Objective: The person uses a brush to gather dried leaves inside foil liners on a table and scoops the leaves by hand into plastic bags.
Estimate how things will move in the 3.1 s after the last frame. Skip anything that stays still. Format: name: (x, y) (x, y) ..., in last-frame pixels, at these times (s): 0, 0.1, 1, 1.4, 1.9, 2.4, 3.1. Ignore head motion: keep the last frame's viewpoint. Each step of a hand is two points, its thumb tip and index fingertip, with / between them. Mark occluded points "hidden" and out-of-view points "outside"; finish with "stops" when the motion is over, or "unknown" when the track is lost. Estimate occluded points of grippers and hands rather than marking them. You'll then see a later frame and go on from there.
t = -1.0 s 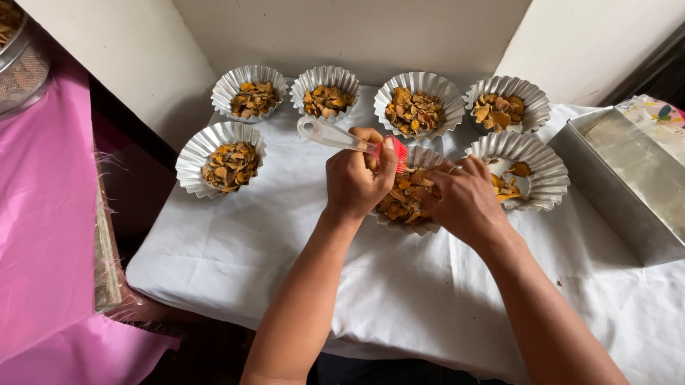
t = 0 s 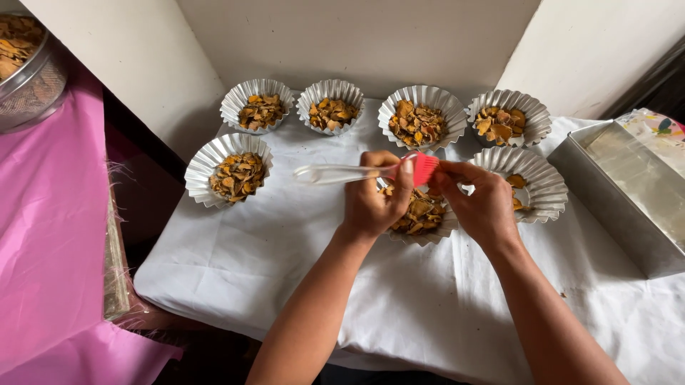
red silicone brush with clear handle: (369, 172) (388, 166) (358, 166) (360, 167) (386, 162) (359, 155) (360, 155)
dried orange-brown slice: hidden hidden hidden hidden (454, 164) (471, 178) (493, 198)
left hand: (411, 165)/(402, 164) (423, 173)/(413, 173) (397, 161)/(389, 162) (397, 159)/(390, 164) (413, 166)/(405, 168) (392, 152)/(385, 155) (394, 153)/(387, 156)
right hand: (431, 179)/(433, 168) (438, 176)/(437, 164) (478, 176)/(480, 166) (422, 208)/(424, 202) (458, 166)/(459, 164) (454, 181)/(454, 174) (406, 213)/(405, 203)

